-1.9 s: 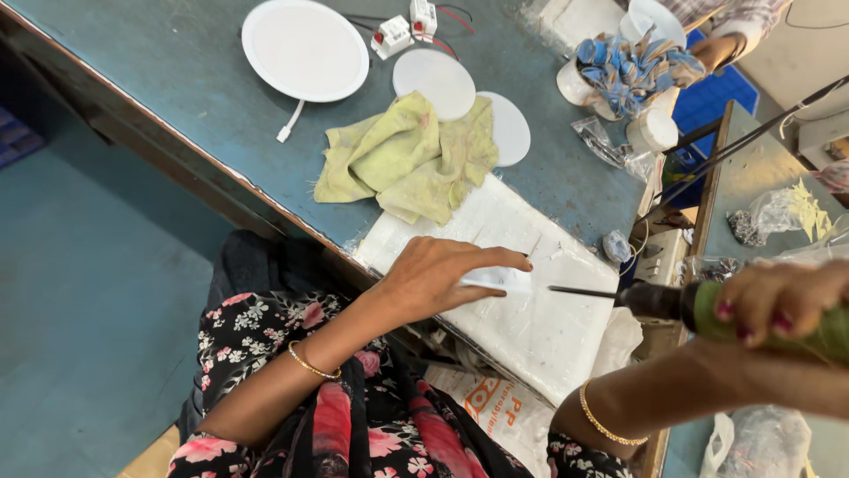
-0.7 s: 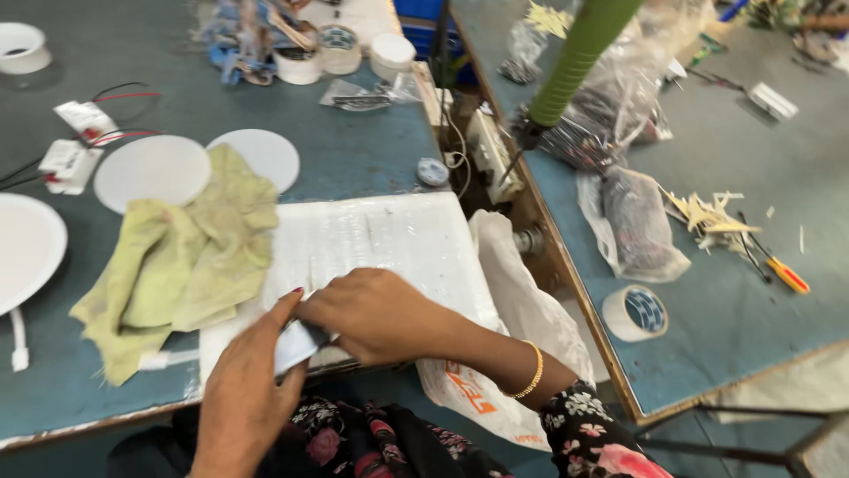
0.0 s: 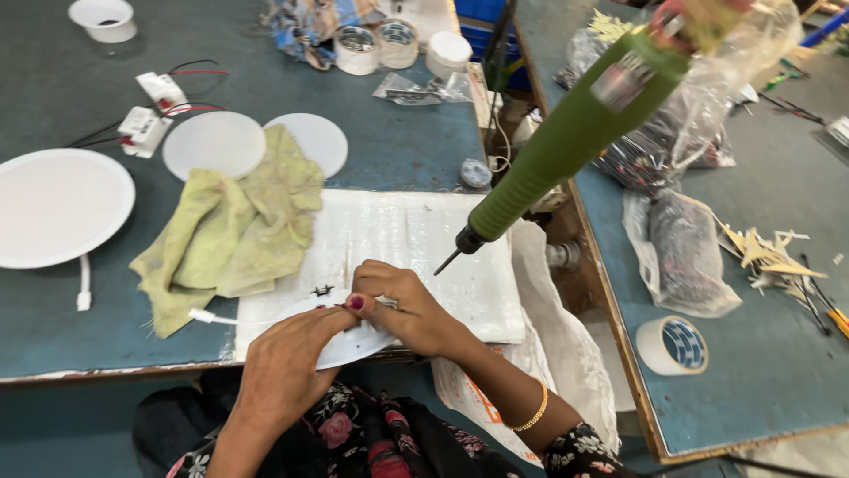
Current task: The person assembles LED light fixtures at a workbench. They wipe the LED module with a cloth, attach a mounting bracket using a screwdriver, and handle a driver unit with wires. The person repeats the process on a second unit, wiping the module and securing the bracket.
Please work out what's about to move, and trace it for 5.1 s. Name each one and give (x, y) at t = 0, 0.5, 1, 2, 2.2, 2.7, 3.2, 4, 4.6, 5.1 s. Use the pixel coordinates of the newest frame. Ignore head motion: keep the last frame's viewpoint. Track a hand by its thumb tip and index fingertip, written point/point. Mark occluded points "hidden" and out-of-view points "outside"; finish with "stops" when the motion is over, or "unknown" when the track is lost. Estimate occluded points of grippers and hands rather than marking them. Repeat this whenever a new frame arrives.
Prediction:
green electric screwdriver: (573, 135) (573, 135) (573, 135) (573, 135) (573, 135) (573, 135) (575, 157) (521, 249) (486, 260) (487, 254)
round white LED fixture with spring clips: (345, 336) (358, 325) (359, 323) (368, 323) (366, 320) (363, 310) (360, 309) stops
left hand: (336, 354)/(348, 313) (347, 339)/(356, 308) (359, 339)/(363, 311) (369, 327)/(373, 295) (370, 321)/(370, 289) (371, 313)/(368, 281) (362, 320)/(362, 291) stops
right hand: (350, 303)/(361, 310) (404, 220)/(404, 212) (435, 211)/(442, 211) (388, 329)/(390, 322) (388, 322)/(389, 312) (388, 309)/(395, 296) (582, 123)/(590, 124) (658, 227)/(624, 234) (648, 226)/(596, 210) (626, 206)/(598, 182)

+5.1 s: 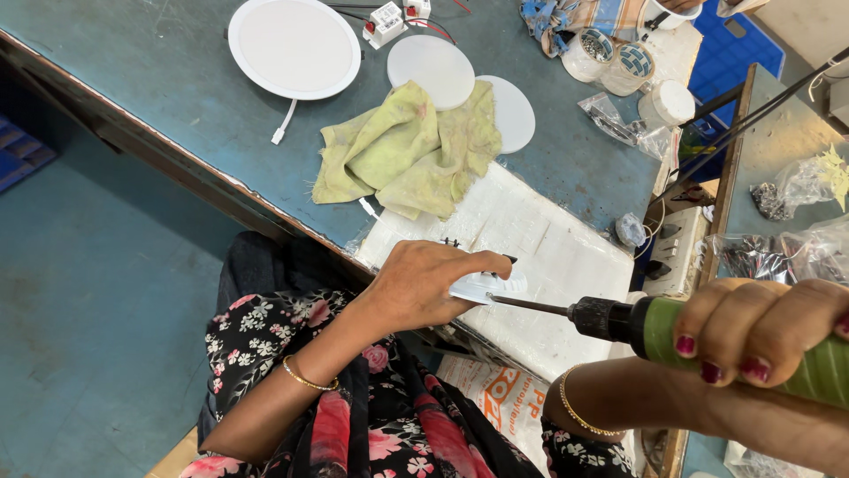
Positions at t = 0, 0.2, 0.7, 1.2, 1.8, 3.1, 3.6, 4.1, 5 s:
green electric screwdriver: (723, 339) (720, 333) (717, 336) (714, 334) (735, 325) (694, 272) (686, 270) (697, 281) (693, 283)
round white LED fixture with spring clips: (480, 284) (480, 285) (481, 285) (481, 286) (482, 287) (454, 304) stops
left hand: (478, 295)/(504, 270) (476, 297)/(504, 268) (465, 301)/(506, 267) (469, 297)/(508, 267) (464, 302)/(501, 272) (454, 331)/(496, 336) (454, 330)/(496, 338) (458, 332)/(499, 340) (463, 335)/(500, 342)
right hand: outside/(835, 334) (846, 369)/(832, 335) (807, 380)/(787, 384) (816, 381)/(800, 385) outside/(815, 364) outside/(737, 261) outside/(731, 262) outside/(750, 273) outside/(744, 277)

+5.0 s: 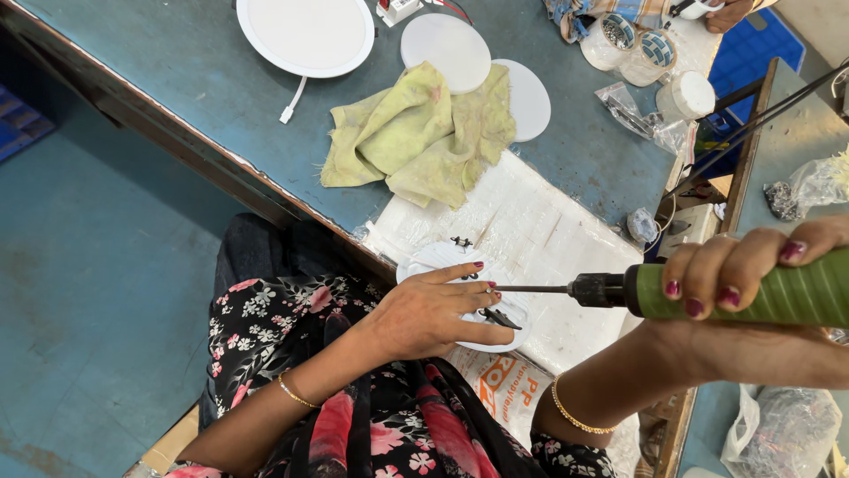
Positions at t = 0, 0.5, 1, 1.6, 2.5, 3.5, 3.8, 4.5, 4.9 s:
green electric screwdriver: (730, 288) (724, 289) (724, 283) (784, 357) (779, 388) (749, 396) (715, 378) (815, 321) (838, 298)
round white LED fixture with spring clips: (463, 297) (464, 299) (465, 299) (480, 278) (488, 276) (500, 274) (504, 271) (500, 255) (430, 152)
left hand: (470, 326)/(509, 335) (479, 330)/(514, 341) (472, 326)/(518, 341) (468, 297)/(499, 278) (480, 295)/(509, 264) (502, 285)/(528, 255) (500, 283)/(538, 251) (503, 276)/(526, 215) (413, 146)/(392, 77)
right hand: outside/(766, 280) outside/(756, 274) outside/(742, 269) outside/(826, 399) (847, 391)/(809, 386) (821, 405)/(798, 404) (808, 428)/(825, 391) outside (797, 253)/(833, 240)

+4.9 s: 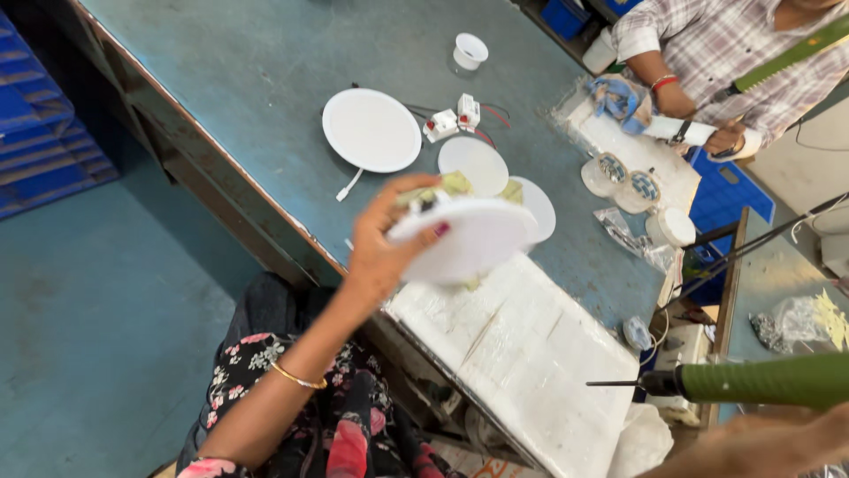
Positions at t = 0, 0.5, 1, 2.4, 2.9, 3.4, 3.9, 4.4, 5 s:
round white LED fixture with spring clips: (464, 239) (372, 131) (371, 127) (373, 85) stops
yellow-green cloth: (458, 187) (458, 187) (458, 187) (458, 187) (458, 187) (458, 187) (458, 187) (437, 203) (341, 169)
white diffuser disc: (474, 165) (474, 165) (474, 165) (474, 165) (474, 165) (474, 165) (474, 165) (474, 165) (423, 169)
left hand: (446, 234)/(438, 181) (389, 177)/(412, 166) (386, 181)/(401, 161) (407, 177)/(408, 153) (463, 284)/(470, 278) (467, 290)/(472, 282) (452, 276)/(452, 243) (392, 205)/(394, 187) (413, 204)/(420, 174)
right hand: (779, 376)/(811, 369) (520, 375)/(543, 369) (510, 380)/(524, 377) (549, 377)/(558, 357) outside outside outside (506, 391)/(504, 384) (502, 383)/(500, 378)

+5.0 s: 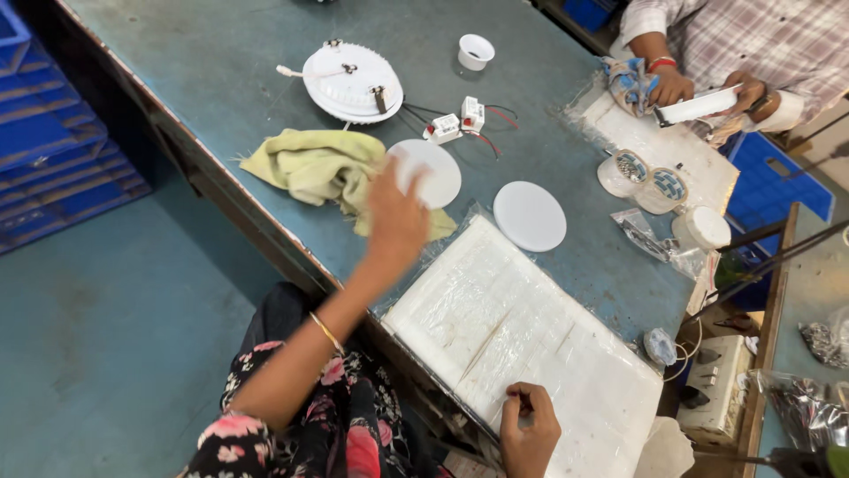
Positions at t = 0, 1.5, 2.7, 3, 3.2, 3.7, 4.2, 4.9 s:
white LED driver with red and black leads: (443, 129) (443, 129) (500, 340) (486, 334) stops
short black connector cable: (415, 116) (415, 116) (406, 306) (398, 306) stops
left hand: (418, 210)/(423, 179) (462, 203)/(465, 191) (510, 352)/(496, 321) (466, 352)/(465, 344) (464, 355)/(462, 350) (470, 356)/(464, 355) (477, 360)/(472, 359) (472, 368)/(469, 363)
right hand: (515, 396)/(512, 391) (508, 394)/(507, 389) (514, 362)/(525, 335) (502, 352)/(508, 325) (495, 364)/(501, 326) (490, 362)/(503, 328) (498, 367)/(510, 332) (494, 376)/(506, 342)

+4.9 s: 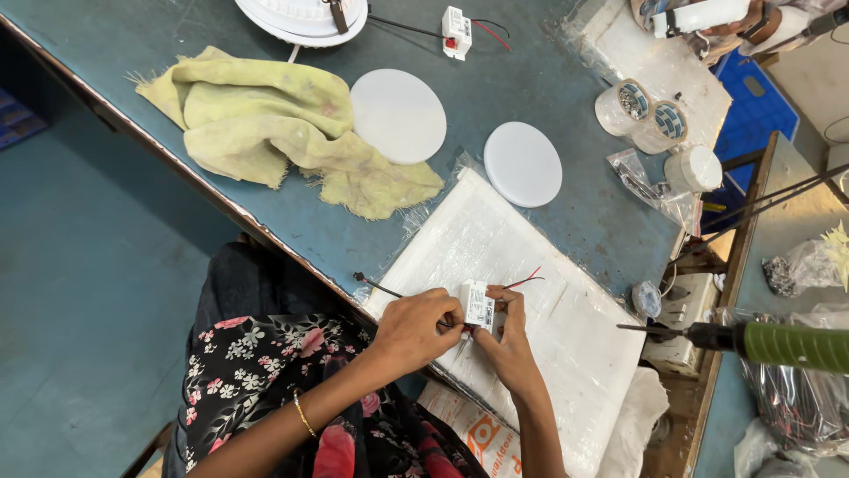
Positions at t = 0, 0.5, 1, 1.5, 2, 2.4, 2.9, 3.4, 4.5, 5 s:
white LED driver with red and black leads: (478, 307) (475, 299) (472, 297) (472, 303) (472, 303) (471, 307) (467, 306) (469, 304) (478, 188) (473, 97)
short black connector cable: (381, 288) (385, 282) (383, 281) (387, 279) (388, 262) (388, 265) (390, 273) (383, 278) (380, 281) (390, 283)
left hand: (459, 329)/(455, 323) (455, 325)/(451, 316) (454, 322)/(450, 314) (455, 328)/(448, 319) (449, 327)/(441, 318) (449, 329)/(441, 321) (447, 332)/(445, 323) (448, 330)/(447, 320) (443, 288)/(443, 284) (462, 308)/(461, 301)
right hand: (478, 330)/(490, 295) (476, 317)/(487, 285) (473, 318)/(485, 283) (470, 326)/(484, 292) (468, 329)/(484, 294) (470, 333)/(484, 297) (464, 333)/(479, 298) (464, 335)/(480, 293) (487, 203)/(503, 190) (453, 37)/(478, 10)

